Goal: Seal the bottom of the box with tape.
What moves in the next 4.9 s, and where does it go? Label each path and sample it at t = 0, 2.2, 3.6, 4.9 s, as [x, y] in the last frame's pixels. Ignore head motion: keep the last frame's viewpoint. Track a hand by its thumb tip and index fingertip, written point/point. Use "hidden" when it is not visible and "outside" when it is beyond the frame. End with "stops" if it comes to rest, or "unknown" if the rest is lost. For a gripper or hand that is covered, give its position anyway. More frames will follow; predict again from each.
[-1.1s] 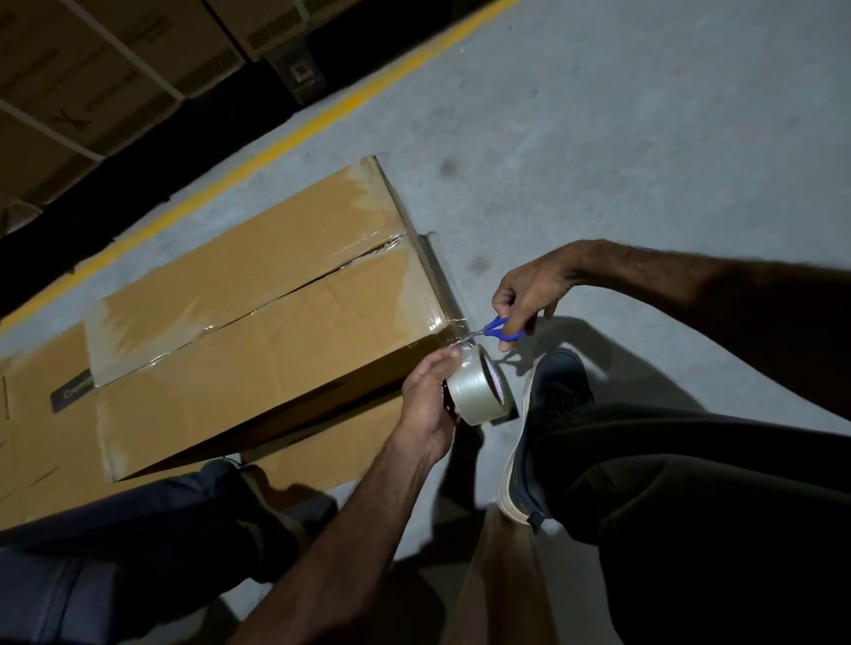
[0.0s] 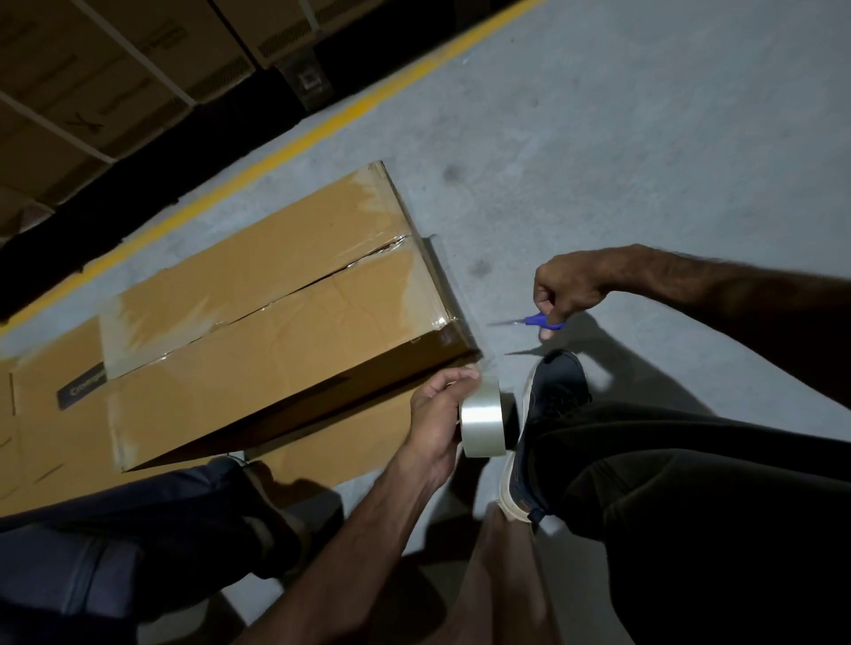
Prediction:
roll of clear packing tape: [484, 418] [283, 295] [312, 288] [306, 264]
blue-handled scissors: [532, 321] [365, 310] stops
left hand: [478, 382]/[478, 379] [279, 237]/[272, 240] [309, 232]/[304, 234] [301, 206]/[299, 211]
right hand: [543, 340]/[564, 320] [420, 321]/[453, 320] [433, 300]/[436, 304] [451, 275]/[452, 273]

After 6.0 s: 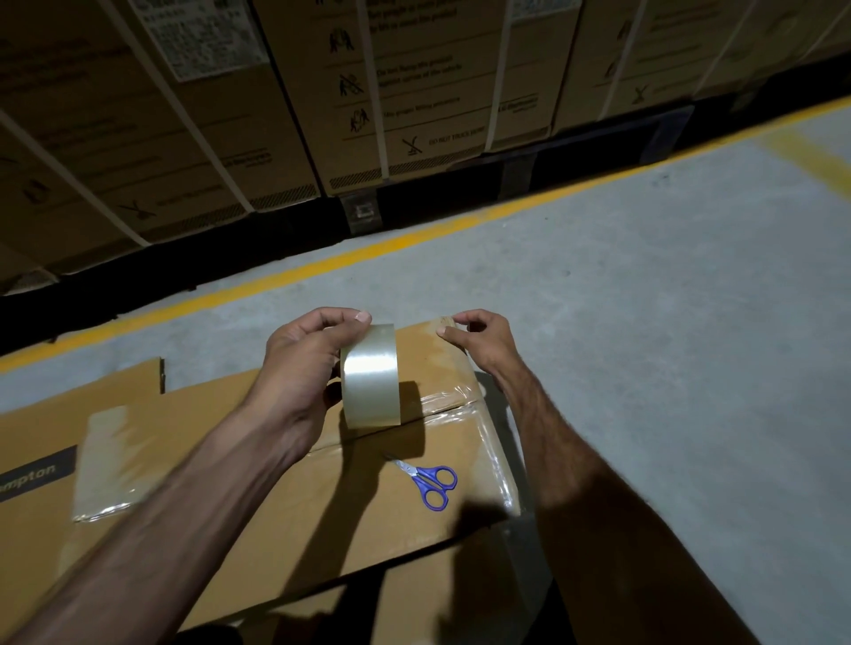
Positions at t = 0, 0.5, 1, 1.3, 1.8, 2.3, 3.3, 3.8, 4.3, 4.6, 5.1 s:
roll of clear packing tape: [371, 376] [373, 379] [370, 375] [374, 379] [374, 378] [382, 386] [378, 397] [374, 400] [293, 424] [62, 546] outside
left hand: [370, 319]/[370, 322] [371, 321]/[372, 323] [367, 318]/[370, 322] [374, 321]/[375, 323] [374, 321]/[375, 324] [385, 330]/[383, 330] [381, 334]/[376, 341] [380, 337]/[373, 342] [291, 352]/[287, 360] [46, 467]/[65, 469] outside
right hand: [433, 328]/[449, 325] [446, 313]/[454, 325] [448, 326]/[452, 345] [468, 344]/[473, 343] [451, 333]/[455, 330] [493, 426]/[484, 435] unknown

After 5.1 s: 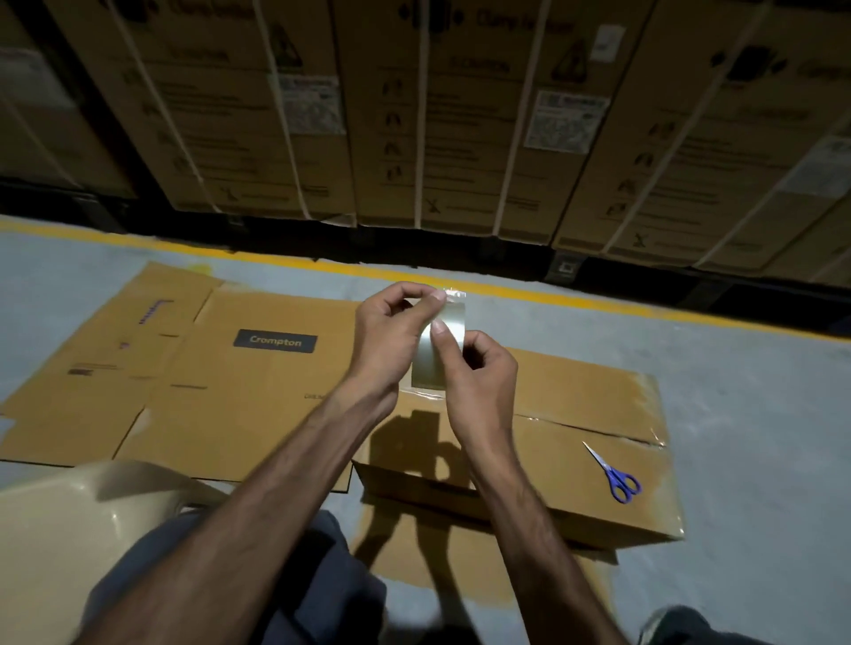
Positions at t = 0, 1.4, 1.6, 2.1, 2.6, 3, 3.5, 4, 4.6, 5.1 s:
roll of clear packing tape: [436, 342] [413, 354] [398, 345] [393, 359] [390, 349] [386, 345] stops
left hand: [441, 295]/[441, 302] [422, 312]/[412, 283] [404, 298]/[399, 273] [402, 305]/[397, 293] [402, 314]/[394, 303] [402, 317]/[395, 306] [405, 326]/[398, 316] [402, 327]/[397, 316] [404, 320]/[397, 311] [391, 328]/[397, 332]
right hand: [440, 326]/[440, 361] [413, 338]/[413, 359] [391, 332]/[399, 350] [388, 323]/[403, 347] [390, 320]/[401, 357] [388, 319]/[400, 354] [391, 316]/[400, 349] [390, 316]/[398, 348] [386, 321]/[387, 345] [387, 315]/[395, 350]

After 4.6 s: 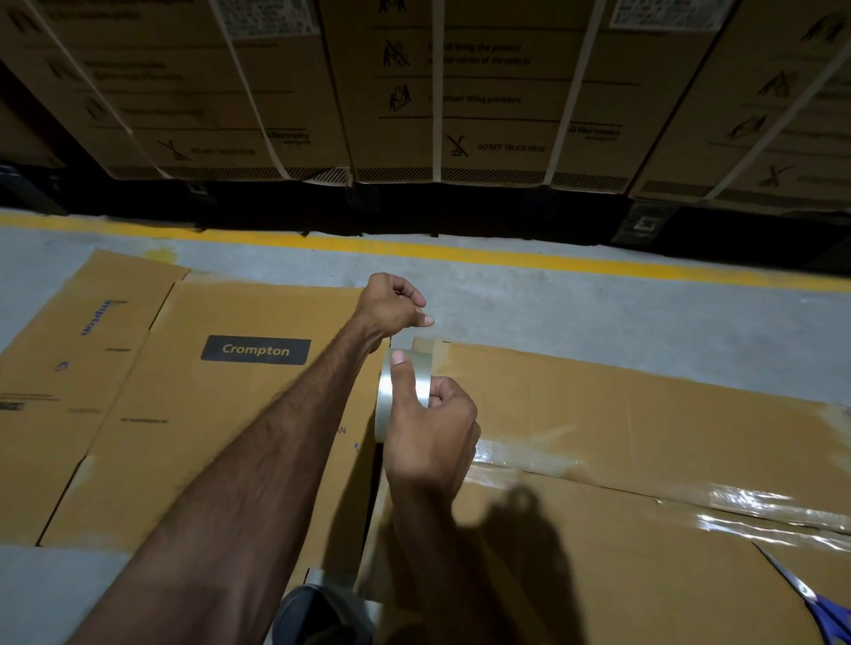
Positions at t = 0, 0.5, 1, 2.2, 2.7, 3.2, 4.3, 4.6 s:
roll of clear packing tape: [402, 396] [397, 395] [396, 397] hidden hidden outside outside outside
left hand: [427, 327]/[417, 313] [409, 339]/[418, 345] [418, 338]/[427, 347] [433, 344]/[395, 349] [432, 345]/[398, 354] [426, 348]/[394, 360] [373, 455]/[349, 439] [346, 614]/[314, 604]
right hand: [399, 354]/[403, 399] [399, 346]/[418, 410] [399, 348]/[413, 410] unknown

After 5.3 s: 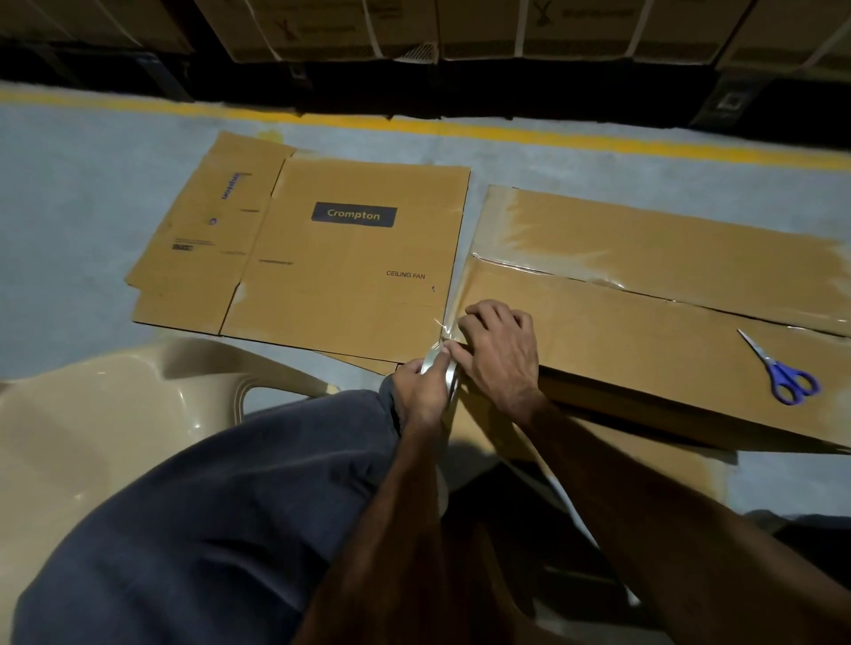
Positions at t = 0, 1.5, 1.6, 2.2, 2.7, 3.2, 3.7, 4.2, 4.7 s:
roll of clear packing tape: [439, 374] [443, 397] [445, 398] [443, 392] [446, 401] [441, 410] [440, 399] [437, 409] [437, 415]
blue-handled scissors: [778, 370] [778, 370] [778, 370] [777, 371] [750, 363] [515, 404] [489, 387] [481, 381] [478, 378]
left hand: [445, 350]/[443, 375] [444, 363]/[432, 358] [448, 364]/[436, 359] [450, 365]/[434, 359] [449, 371]/[438, 369] [436, 381]/[428, 369] [440, 376]/[427, 364] [436, 387]/[436, 374] [430, 387]/[435, 384]
right hand: [447, 341]/[466, 323] [457, 338]/[470, 324] [505, 330]/[510, 318] [792, 388]/[797, 390] [762, 388]/[782, 413] [520, 428]/[549, 439] [485, 393]/[503, 411] [481, 388]/[498, 396] [480, 387]/[499, 395]

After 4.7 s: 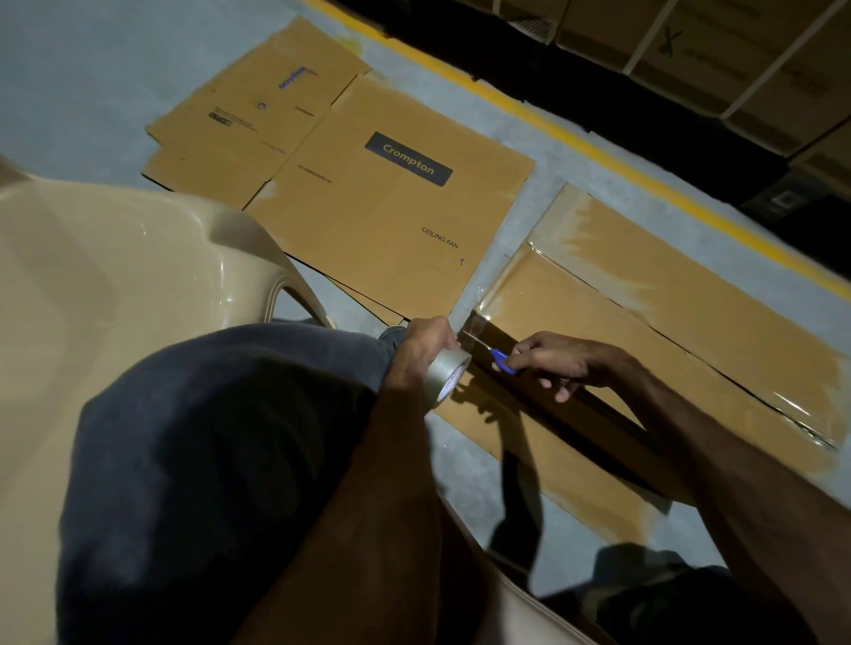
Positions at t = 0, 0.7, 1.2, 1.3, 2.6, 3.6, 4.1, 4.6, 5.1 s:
roll of clear packing tape: [445, 376] [443, 378] [437, 392] [438, 393] [401, 185] [420, 169] [421, 167] [422, 170] [431, 168]
blue-handled scissors: [497, 356] [498, 359] [502, 371] [504, 372] [564, 301] stops
left hand: [450, 348]/[453, 348] [448, 344]/[446, 343] [448, 347]/[441, 357] [448, 346]/[440, 357] [426, 144]/[433, 142] [449, 118]/[442, 97] [452, 116]/[447, 91] [449, 119]/[450, 107] [459, 120]/[459, 90]
right hand: [502, 364]/[513, 378] [508, 370]/[521, 380] [512, 377]/[522, 389] [513, 380]/[524, 393] [478, 329]/[498, 310] [481, 319]/[497, 314] [473, 310]/[498, 315] [475, 306]/[495, 311] [476, 302]/[495, 311]

